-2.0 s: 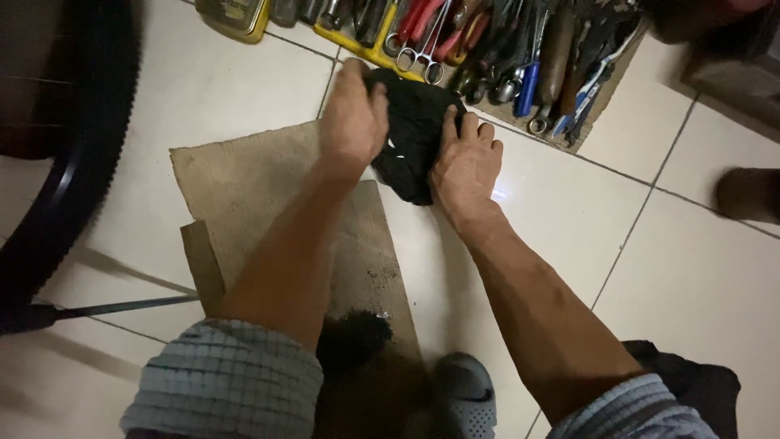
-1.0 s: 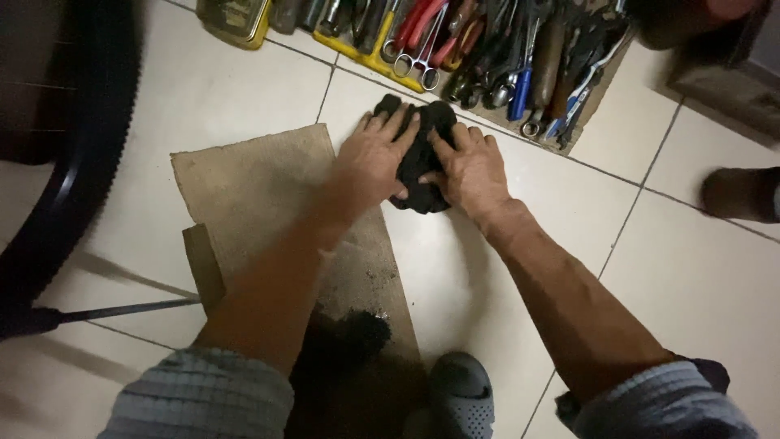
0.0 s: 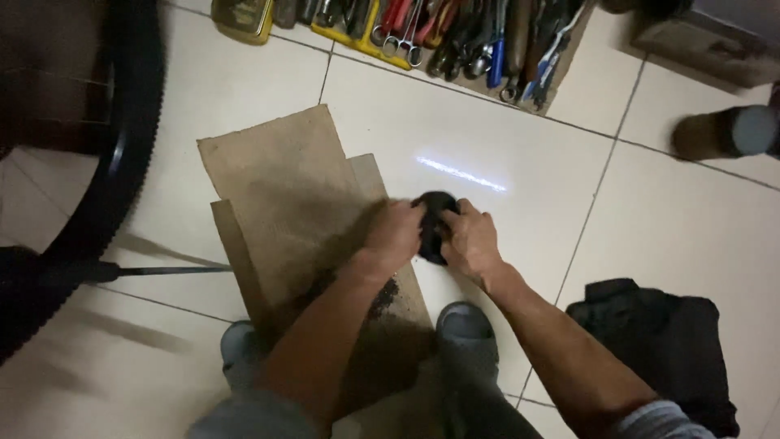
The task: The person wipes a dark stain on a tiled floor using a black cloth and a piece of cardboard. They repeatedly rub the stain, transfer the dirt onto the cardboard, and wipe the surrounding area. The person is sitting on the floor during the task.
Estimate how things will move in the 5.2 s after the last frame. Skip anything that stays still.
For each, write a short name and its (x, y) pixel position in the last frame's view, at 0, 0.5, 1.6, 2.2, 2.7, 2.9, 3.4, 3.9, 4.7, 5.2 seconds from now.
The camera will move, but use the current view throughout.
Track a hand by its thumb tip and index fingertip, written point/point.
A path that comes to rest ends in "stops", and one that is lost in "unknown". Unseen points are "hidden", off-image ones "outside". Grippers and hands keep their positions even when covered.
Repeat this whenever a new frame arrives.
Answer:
black wiping cloth: (434, 224) (325, 295) (418, 256) (417, 233) (423, 239) (426, 251) (428, 256) (427, 233) (334, 346) (321, 366)
left hand: (415, 230)/(423, 211) (304, 318)/(300, 299) (456, 319)/(432, 290) (461, 302)/(429, 277) (453, 309)/(442, 292) (454, 327)/(447, 305) (446, 287)/(454, 291) (432, 251)/(439, 257) (341, 345)/(369, 335) (262, 372)/(294, 350)
right hand: (450, 243)/(441, 219) (338, 293)/(359, 309) (422, 282)/(408, 254) (412, 245)/(404, 217) (428, 254)/(415, 242) (433, 267)/(421, 260) (427, 259)/(420, 261) (436, 234)/(427, 224) (348, 357)/(326, 328) (348, 382)/(322, 348)

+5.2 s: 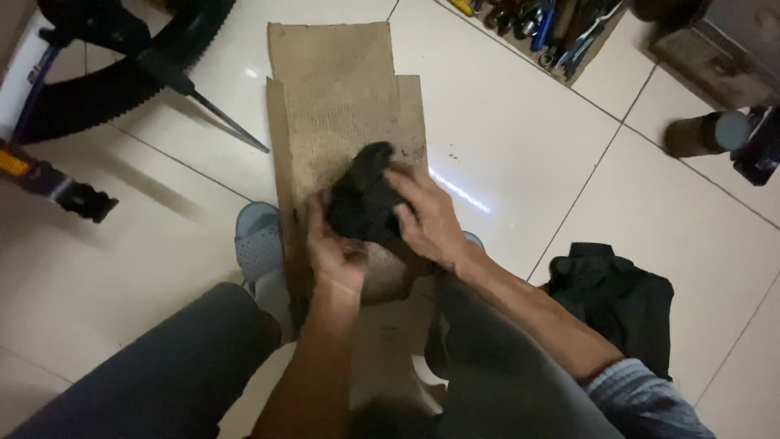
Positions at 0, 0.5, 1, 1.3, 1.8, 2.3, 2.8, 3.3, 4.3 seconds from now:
black wiping cloth: (366, 198) (414, 216) (480, 159) (456, 154) (459, 155) (468, 191) (356, 198) (490, 194) (474, 192)
left hand: (310, 196)/(336, 195) (404, 225)/(397, 222) (454, 241)/(443, 227) (452, 248)/(446, 224) (452, 253)/(440, 230) (412, 199)/(412, 219) (322, 185)/(351, 178) (433, 213)/(421, 215) (434, 188)/(428, 202)
right hand: (395, 201)/(379, 170) (422, 229)/(417, 204) (479, 188)/(483, 152) (455, 180)/(444, 147) (455, 171)/(449, 160) (471, 194)/(465, 167) (380, 211)/(352, 200) (504, 207)/(500, 180) (465, 222)/(472, 191)

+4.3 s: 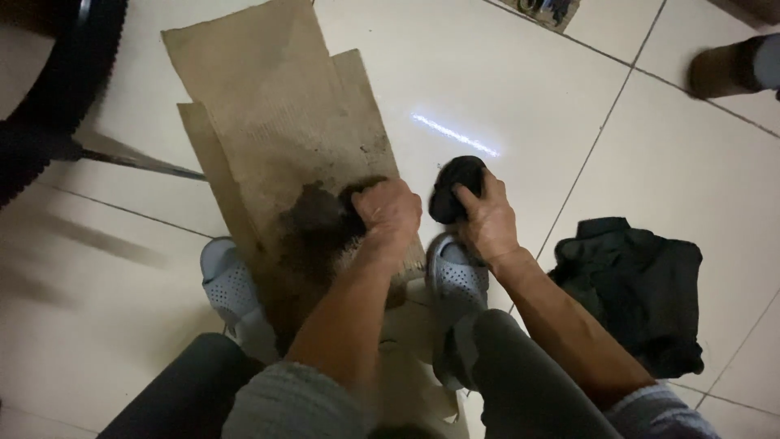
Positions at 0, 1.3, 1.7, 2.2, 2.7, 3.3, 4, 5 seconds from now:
black wiping cloth: (458, 189) (402, 117) (425, 144) (378, 47) (403, 106) (412, 137) (436, 177) (366, 36)
stained brown cardboard sheet: (299, 165) (291, 162) (292, 162) (298, 160) (295, 157) (299, 161) (282, 157) (285, 156)
left hand: (409, 195)/(404, 212) (385, 207)/(380, 214) (385, 204)/(380, 210) (390, 206)/(387, 212) (393, 202)/(388, 206) (398, 216)/(393, 215) (383, 199)/(377, 205) (378, 200)/(379, 210)
right hand: (452, 224)/(455, 188) (412, 137)/(399, 119) (419, 174)/(434, 131) (386, 77)/(362, 38) (400, 131)/(389, 99) (414, 178)/(403, 128) (428, 202)/(410, 172) (356, 61)/(336, 27)

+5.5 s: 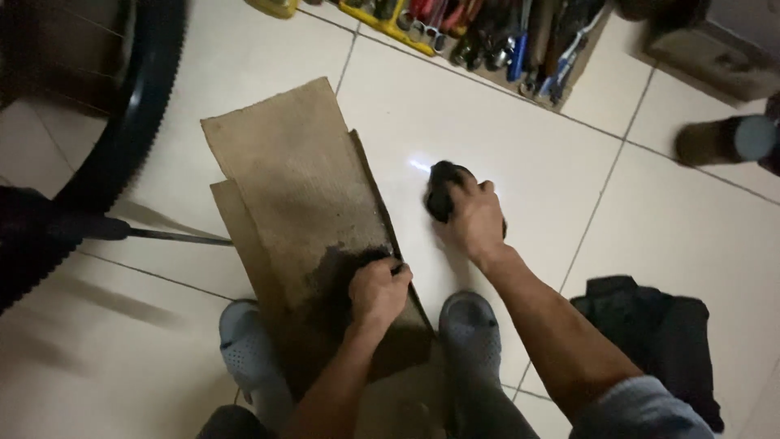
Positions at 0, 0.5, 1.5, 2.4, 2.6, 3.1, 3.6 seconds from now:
black wiping cloth: (453, 195) (386, 248) (446, 196) (526, 152) (546, 138) (496, 121) (447, 164)
stained brown cardboard sheet: (310, 227) (318, 226) (320, 219) (323, 213) stops
left hand: (407, 268)/(400, 268) (415, 279)/(405, 279) (421, 269)/(413, 272) (425, 260)/(417, 266) (425, 261)/(417, 267) (422, 261)/(418, 272) (421, 263)/(416, 284)
right hand: (451, 218)/(445, 186) (402, 293)/(386, 250) (431, 226)/(424, 185) (517, 178)/(533, 151) (527, 151)/(547, 124) (481, 125)/(496, 98) (458, 177)/(449, 152)

